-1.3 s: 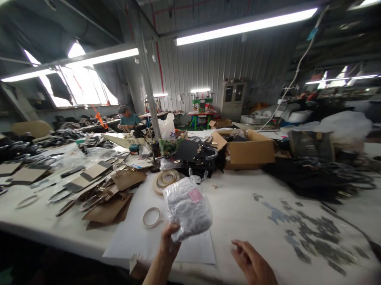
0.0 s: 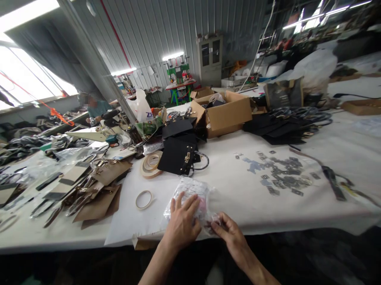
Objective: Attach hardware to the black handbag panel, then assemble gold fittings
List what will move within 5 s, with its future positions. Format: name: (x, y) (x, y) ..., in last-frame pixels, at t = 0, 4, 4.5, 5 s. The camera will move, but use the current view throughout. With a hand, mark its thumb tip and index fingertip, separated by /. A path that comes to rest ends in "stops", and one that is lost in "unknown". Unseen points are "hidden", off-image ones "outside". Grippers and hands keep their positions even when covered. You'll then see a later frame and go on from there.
clear plastic bag of wrapped hardware: (192, 204) (181, 180) (181, 180) hidden
black handbag panel with handle: (178, 156) (171, 116) stops
small gold fitting: (200, 157) (200, 157) (201, 154) (192, 170)
left hand: (195, 225)/(202, 200) (179, 118)/(176, 118) (203, 155)/(204, 152) (192, 172)/(197, 167)

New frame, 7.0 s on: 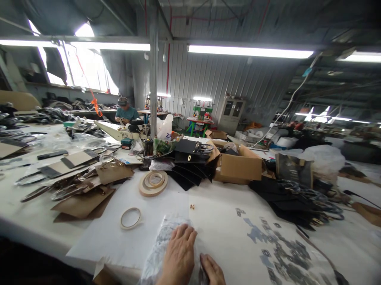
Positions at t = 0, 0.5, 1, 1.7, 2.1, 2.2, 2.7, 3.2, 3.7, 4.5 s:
clear plastic bag of wrapped hardware: (170, 249) (174, 231) (174, 242) (181, 255) (181, 258) (181, 257) (178, 255) (178, 251) (177, 253) (179, 250)
left hand: (190, 244)/(199, 233) (188, 237)/(196, 228) (189, 242)/(195, 228) (193, 238)/(198, 225) (194, 238)/(199, 228) (194, 238)/(199, 229) (203, 259)/(205, 257) (199, 250)/(201, 254) (198, 245)/(199, 253) (188, 239)/(188, 242)

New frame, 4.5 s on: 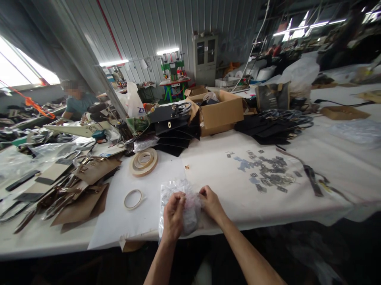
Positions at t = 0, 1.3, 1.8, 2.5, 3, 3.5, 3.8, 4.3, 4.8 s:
clear plastic bag of wrapped hardware: (180, 207) (181, 208) (179, 211) (182, 210) (184, 207) (188, 202) (184, 219) (182, 212) (182, 194)
left hand: (184, 197)/(186, 199) (190, 192)/(191, 199) (196, 195)/(194, 199) (199, 193)/(198, 199) unknown
right hand: (199, 195)/(202, 196) (199, 190)/(195, 187) (199, 191)/(201, 190) (202, 188)/(202, 189) (199, 183)/(200, 181) unknown

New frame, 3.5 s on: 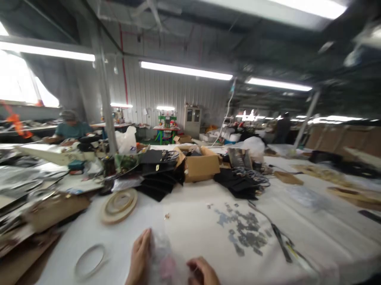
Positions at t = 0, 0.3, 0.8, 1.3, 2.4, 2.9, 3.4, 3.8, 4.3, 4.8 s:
clear plastic bag of wrapped hardware: (166, 261) outside (155, 279) (159, 251) (165, 241) (163, 240) (165, 240) stops
left hand: (155, 229)/(154, 240) (155, 237)/(152, 254) outside/(138, 272) outside/(148, 251) (159, 278)/(153, 242) (159, 274)/(152, 241) (159, 272)/(152, 240) (159, 274)/(152, 240) (158, 274)/(154, 241) (151, 279)/(151, 244)

